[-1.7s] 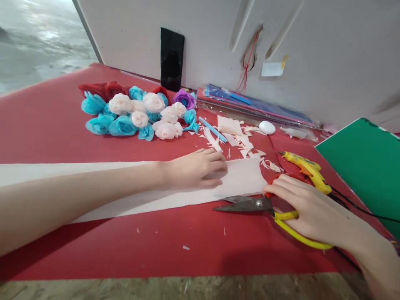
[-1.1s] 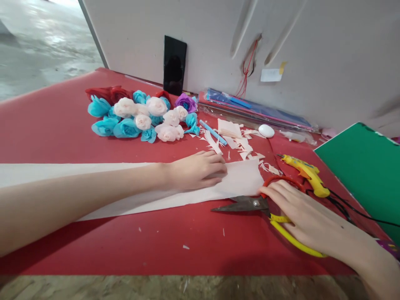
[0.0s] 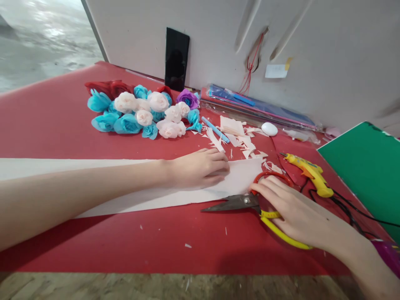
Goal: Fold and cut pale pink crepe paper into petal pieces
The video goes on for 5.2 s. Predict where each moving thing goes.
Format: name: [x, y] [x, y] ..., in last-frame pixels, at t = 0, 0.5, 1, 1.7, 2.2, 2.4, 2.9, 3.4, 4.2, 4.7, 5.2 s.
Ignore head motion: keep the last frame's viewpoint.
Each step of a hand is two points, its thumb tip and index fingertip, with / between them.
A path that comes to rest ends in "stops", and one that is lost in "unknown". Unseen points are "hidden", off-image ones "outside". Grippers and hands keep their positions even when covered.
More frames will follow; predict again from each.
scissors with red and yellow handles: [256, 203] [246, 200] [246, 201] [247, 205] [239, 203] [237, 203] [237, 207] [236, 204] [228, 207] stops
right hand: [273, 208]/[250, 198] [262, 204]/[238, 193] [264, 202]/[241, 196] [264, 209]/[243, 199] [254, 207]/[234, 198] [253, 206]/[232, 199] [255, 203]/[237, 204] [250, 209]/[233, 201] [239, 210]/[227, 208] [245, 210]/[229, 210] [241, 213]/[227, 205]

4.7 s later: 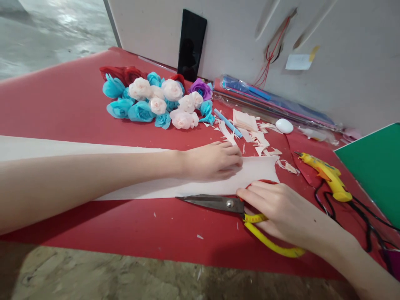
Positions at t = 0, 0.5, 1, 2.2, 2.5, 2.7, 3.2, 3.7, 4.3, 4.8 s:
long pale pink crepe paper strip: [162, 186] [162, 185] [162, 185] [163, 186] [163, 186] [159, 185] [160, 181] [156, 184] [175, 195] [174, 197]
scissors with red and yellow handles: [240, 206] [239, 204] [242, 203] [230, 203] [231, 206] [230, 208] [227, 209] [236, 213] [270, 219] [267, 216]
left hand: [236, 172]/[240, 170] [237, 172]/[240, 169] [236, 172]/[240, 169] [236, 171]/[239, 169] [236, 172]/[239, 170] [238, 172]/[244, 169] [191, 163]/[201, 169] [188, 166]/[198, 172] [214, 179]/[222, 179] [212, 183]/[220, 178]
right hand: [258, 207]/[241, 206] [254, 211]/[239, 201] [258, 209]/[241, 199] [244, 204]/[232, 202] [246, 212]/[230, 201] [246, 214]/[230, 203] [241, 214]/[230, 205] [247, 220]/[240, 212] [289, 221]/[265, 210] [289, 223]/[259, 207]

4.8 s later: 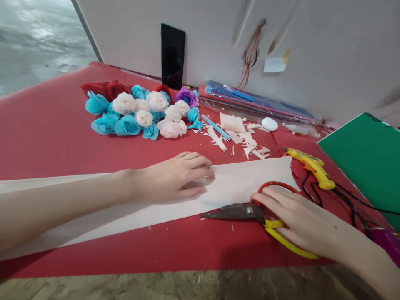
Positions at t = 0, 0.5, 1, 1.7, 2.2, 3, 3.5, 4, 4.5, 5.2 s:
scissors with red and yellow handles: [259, 212] [255, 211] [247, 210] [249, 212] [246, 211] [239, 213] [240, 215] [229, 212] [225, 216] [219, 217]
right hand: [280, 217]/[252, 205] [268, 211]/[246, 194] [263, 208]/[239, 196] [268, 207]/[244, 204] [264, 212]/[238, 199] [247, 207]/[237, 209] [253, 216]/[233, 206] [242, 215]/[225, 204] [236, 211]/[226, 213] [230, 221]/[217, 210]

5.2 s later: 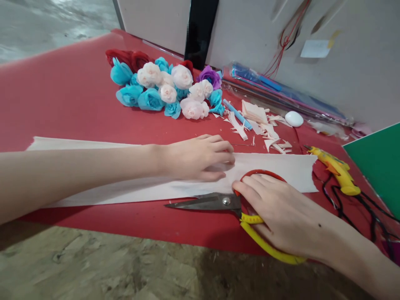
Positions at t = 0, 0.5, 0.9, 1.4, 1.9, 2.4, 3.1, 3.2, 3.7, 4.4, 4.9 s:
long pale pink crepe paper strip: [182, 184] [182, 184] [183, 183] [184, 181] [199, 172] [217, 174] [213, 162] [214, 162] [227, 163] [212, 160] [221, 162]
scissors with red and yellow handles: [237, 204] [229, 203] [232, 207] [239, 212] [236, 212] [236, 212] [253, 198] [253, 199] [263, 199] stops
left hand: [223, 173]/[231, 166] [224, 173]/[232, 166] [223, 173]/[231, 166] [225, 165]/[236, 152] [262, 161]/[252, 160] [272, 164]/[274, 167] [277, 160]/[280, 156] [270, 158]/[275, 156] [244, 151]/[252, 150] [205, 147]/[211, 144] [236, 148]/[231, 153]
right hand: [248, 210]/[234, 197] [240, 205]/[230, 199] [247, 210]/[231, 198] [253, 215]/[235, 197] [244, 220]/[235, 197] [244, 220]/[239, 198] [270, 205]/[257, 193] [269, 205]/[257, 193] [280, 206]/[259, 192] [283, 208]/[263, 193] [281, 210]/[263, 191]

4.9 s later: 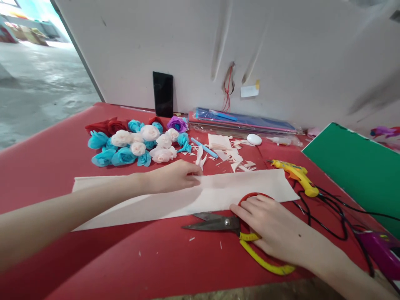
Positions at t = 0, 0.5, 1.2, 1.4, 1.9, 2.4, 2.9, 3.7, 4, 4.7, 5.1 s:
long pale pink crepe paper strip: [188, 197] [168, 200] [157, 212] [158, 212] [157, 215] [156, 214] [158, 214] stops
scissors with red and yellow handles: [237, 224] [234, 214] [235, 211] [233, 212] [231, 213] [230, 214] [224, 213] [206, 218] stops
left hand: [198, 181]/[197, 185] [183, 178]/[185, 175] [175, 203]/[190, 194] [175, 203]/[190, 195] [175, 205]/[191, 196] [174, 202]/[190, 195] stops
right hand: [252, 229]/[232, 214] [255, 216]/[231, 201] [248, 213]/[229, 203] [243, 215]/[227, 204] [245, 219]/[225, 203] [242, 216]/[223, 202] [233, 215]/[216, 201] [220, 217]/[201, 206] [221, 215]/[202, 209] [216, 209]/[206, 212] [218, 215]/[202, 208]

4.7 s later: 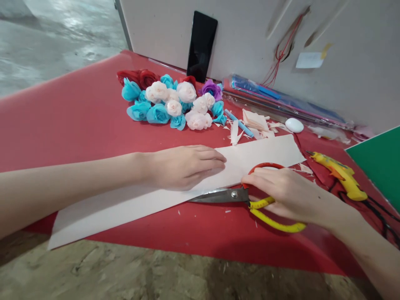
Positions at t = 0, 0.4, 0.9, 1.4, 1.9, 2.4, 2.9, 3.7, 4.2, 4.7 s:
scissors with red and yellow handles: [244, 196] [243, 194] [237, 192] [239, 195] [239, 196] [244, 193] [229, 193] [229, 199] [234, 197] [228, 196]
right hand: [258, 190]/[244, 190] [255, 196]/[238, 186] [248, 196]/[231, 185] [249, 188]/[240, 192] [253, 198]/[236, 188] [259, 194]/[239, 184] [244, 194]/[226, 186] [246, 194]/[231, 194] [251, 197]/[230, 188] [241, 197]/[226, 187]

